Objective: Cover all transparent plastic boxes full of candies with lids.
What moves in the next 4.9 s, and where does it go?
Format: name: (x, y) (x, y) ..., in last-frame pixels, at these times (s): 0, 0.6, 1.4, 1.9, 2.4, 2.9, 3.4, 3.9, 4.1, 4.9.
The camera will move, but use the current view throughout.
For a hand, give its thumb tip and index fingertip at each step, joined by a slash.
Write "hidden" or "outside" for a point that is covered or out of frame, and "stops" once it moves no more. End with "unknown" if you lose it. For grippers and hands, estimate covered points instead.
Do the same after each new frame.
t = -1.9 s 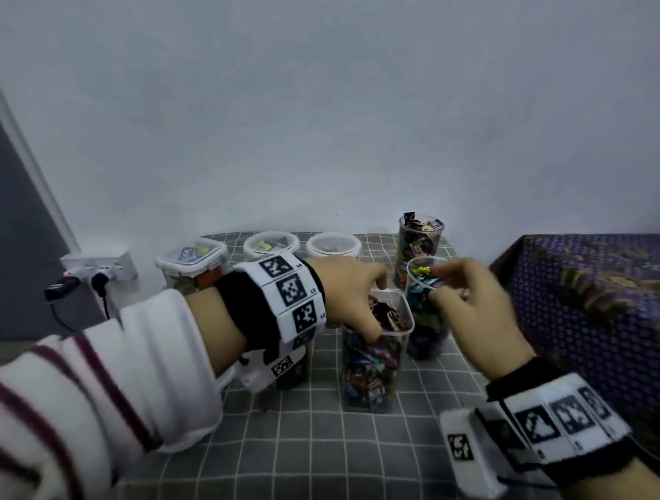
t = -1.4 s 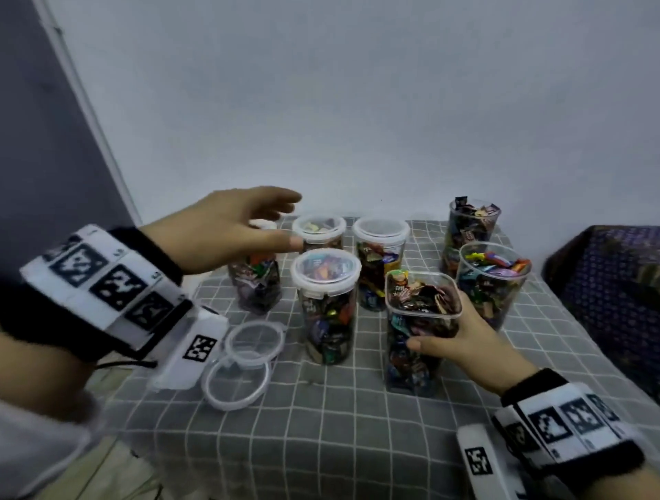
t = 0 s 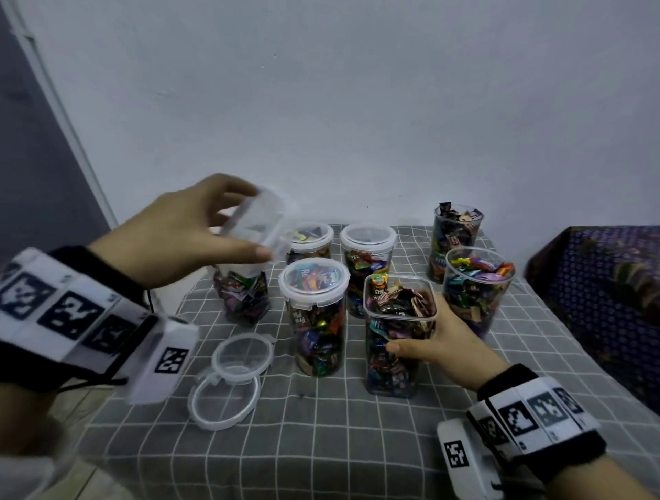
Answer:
rectangular clear box of candies: (397, 338) (402, 359) (403, 362) (401, 364) (402, 362) (407, 360) (407, 360) (398, 343) stops
rectangular clear lid: (255, 229) (412, 297) (416, 303) (418, 303) (417, 303) (414, 299) (411, 299) (401, 290) stops
round clear lid: (243, 356) (243, 356) (243, 356) (243, 356) (243, 356) (243, 356) (243, 356) (243, 356) (244, 356) (243, 243)
left hand: (278, 268)/(270, 200) (415, 323)/(430, 266) (410, 329)/(434, 277) (411, 329)/(432, 276) (415, 335)/(429, 273) (439, 339)/(392, 237) (447, 334)/(393, 239) (244, 307)/(241, 294) (261, 358)/(248, 320) (284, 267)/(263, 209)
right hand: (385, 349)/(396, 295) (396, 360)/(407, 287) (394, 358)/(390, 304) (390, 357)/(397, 301) (394, 362)/(434, 289) (404, 359)/(445, 289) (395, 361)/(430, 292) (380, 352)/(407, 292) (380, 351)/(405, 293) (478, 304)/(535, 267)

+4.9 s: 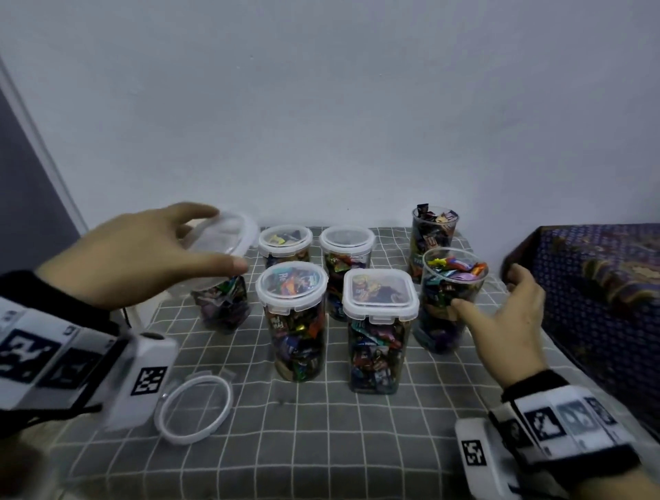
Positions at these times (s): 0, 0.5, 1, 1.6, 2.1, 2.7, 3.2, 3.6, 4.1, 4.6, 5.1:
round clear lid: (214, 250) (419, 232) (479, 281) (499, 305) (497, 307) (494, 307) (480, 294) (456, 272) (454, 269) stops
round clear lid: (194, 407) (194, 407) (194, 407) (194, 407) (194, 407) (194, 407) (194, 407) (194, 407) (200, 408) (194, 361) (308, 208)
round clear jar of colorful candies: (449, 300) (448, 301) (464, 349) (470, 363) (472, 364) (473, 364) (470, 349) (448, 321) (439, 322) (435, 320) (445, 316)
left hand: (257, 274)/(237, 214) (464, 268)/(422, 193) (501, 320)/(479, 243) (515, 340)/(499, 268) (508, 343)/(496, 276) (505, 340)/(477, 275) (470, 275)/(452, 213) (222, 293)/(211, 265) (225, 418)/(213, 357) (232, 379)/(207, 323) (347, 261)/(322, 165)
right hand: (454, 304)/(507, 267) (427, 296)/(470, 264) (458, 341)/(479, 297) (477, 352)/(540, 285) (450, 344)/(501, 287) (455, 342)/(499, 294) (450, 331)/(491, 283) (429, 303)/(472, 266) (422, 276)/(486, 247) (423, 276)/(480, 254) (405, 214)/(403, 202)

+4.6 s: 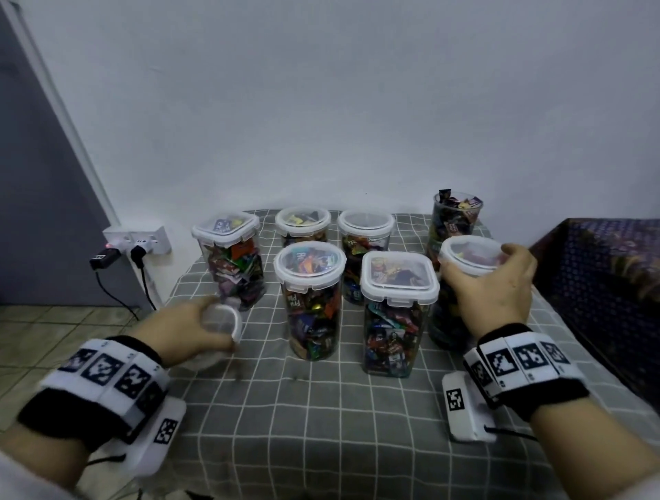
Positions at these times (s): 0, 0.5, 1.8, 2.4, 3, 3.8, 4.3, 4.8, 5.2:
round clear lid: (213, 332) (340, 183) (454, 188) (453, 195) (543, 214) (575, 299) (574, 298) (579, 302) (583, 303)
round clear jar of dark candies: (453, 219) (453, 219) (448, 228) (447, 234) (532, 259) (556, 356) (552, 361) stops
left hand: (249, 353)/(225, 298) (372, 237)/(347, 140) (435, 290)/(413, 259) (435, 289)/(419, 249) (436, 288)/(420, 251) (593, 405)/(536, 282) (589, 431)/(524, 291) (563, 401)/(510, 288) (562, 406)/(528, 306)
right hand: (443, 261)/(505, 241) (434, 192)/(430, 181) (443, 205)/(445, 175) (445, 220)/(447, 191) (533, 247)/(530, 202) (547, 351)/(542, 262) (551, 343)/(531, 259) (595, 296)/(607, 257) (559, 350)/(597, 285)

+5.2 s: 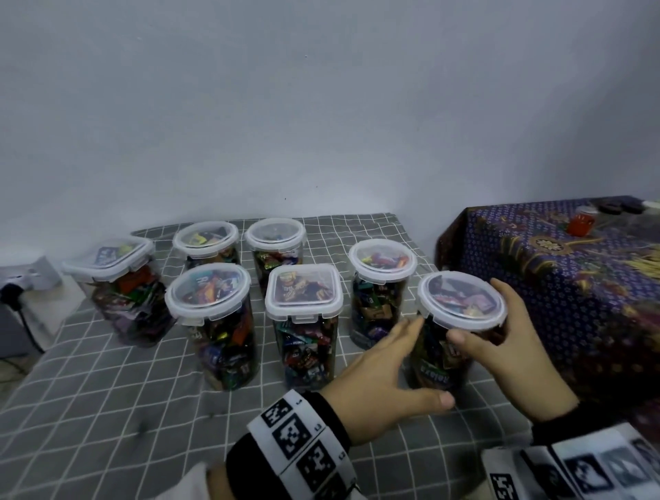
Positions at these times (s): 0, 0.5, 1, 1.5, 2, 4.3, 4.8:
round clear lid: (462, 299) (464, 295) (463, 297) (451, 295) (456, 293) (380, 204) (383, 204)
round clear jar of dark candies: (447, 353) (445, 349) (440, 349) (436, 349) (439, 346) (375, 233) (377, 234)
left hand: (453, 396)/(424, 305) (403, 366)/(396, 285) (222, 289)/(246, 242) (267, 309)/(292, 272) (213, 273)/(240, 238) unknown
right hand: (447, 346)/(476, 277) (434, 332)/(466, 275) (444, 330)/(476, 256) (411, 314)/(446, 272) (417, 343)/(445, 265) (385, 200)/(400, 189) (395, 215)/(394, 195)

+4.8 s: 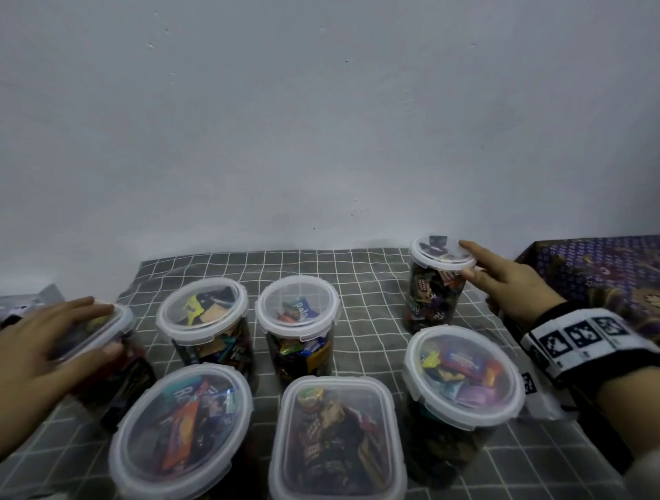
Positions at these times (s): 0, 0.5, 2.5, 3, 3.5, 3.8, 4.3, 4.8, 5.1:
rectangular clear box of candies: (338, 459) (338, 459) outside (223, 357) (77, 131) (77, 209) (58, 260) (47, 267) (90, 281)
rectangular clear lid: (338, 437) (338, 437) (315, 443) (249, 248) (187, 67) (162, 173) (138, 235) (149, 241) (151, 242)
rectangular lidded box of candies: hidden (101, 369) (85, 381) (49, 369) (53, 298) (82, 281) (104, 288) (107, 289) (83, 261)
right hand: (461, 270)/(459, 239) (449, 275)/(457, 238) outside/(306, 389) unknown

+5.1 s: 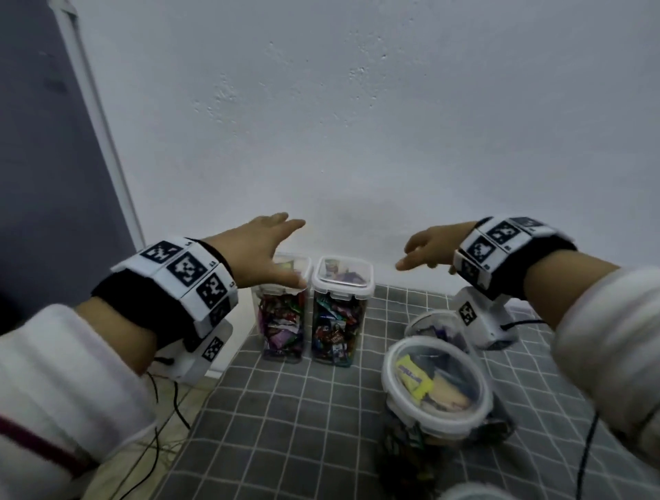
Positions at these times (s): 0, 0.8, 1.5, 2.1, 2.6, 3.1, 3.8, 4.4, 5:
round clear lid: outside outside outside outside outside outside (605, 323) (560, 296) (619, 311)
round clear jar of colorful candies: outside outside outside outside outside outside (602, 387) (557, 352) (606, 366)
round lidded jar with yellow candy: (428, 418) (431, 416) (411, 322) (402, 324) (430, 292) stops
round lidded jar of candies: (459, 356) (461, 387) (464, 317) (461, 323) (466, 327) stops
round lidded jar with orange candy: (476, 493) (476, 493) (476, 493) (476, 493) (476, 493) outside (436, 417) stops
left hand: (309, 283)/(307, 218) (445, 431)/(466, 342) (423, 320)/(425, 261) (414, 311)/(424, 262) (490, 354)/(494, 288) outside (506, 434)/(508, 357) (496, 418)/(496, 344) (511, 437)/(505, 355)
right hand: (392, 266)/(406, 254) (419, 341)/(445, 335) (455, 307)/(495, 272) (450, 317)/(499, 286) (557, 309)/(590, 270) outside (573, 353)/(584, 296) (513, 315)/(537, 276) outside

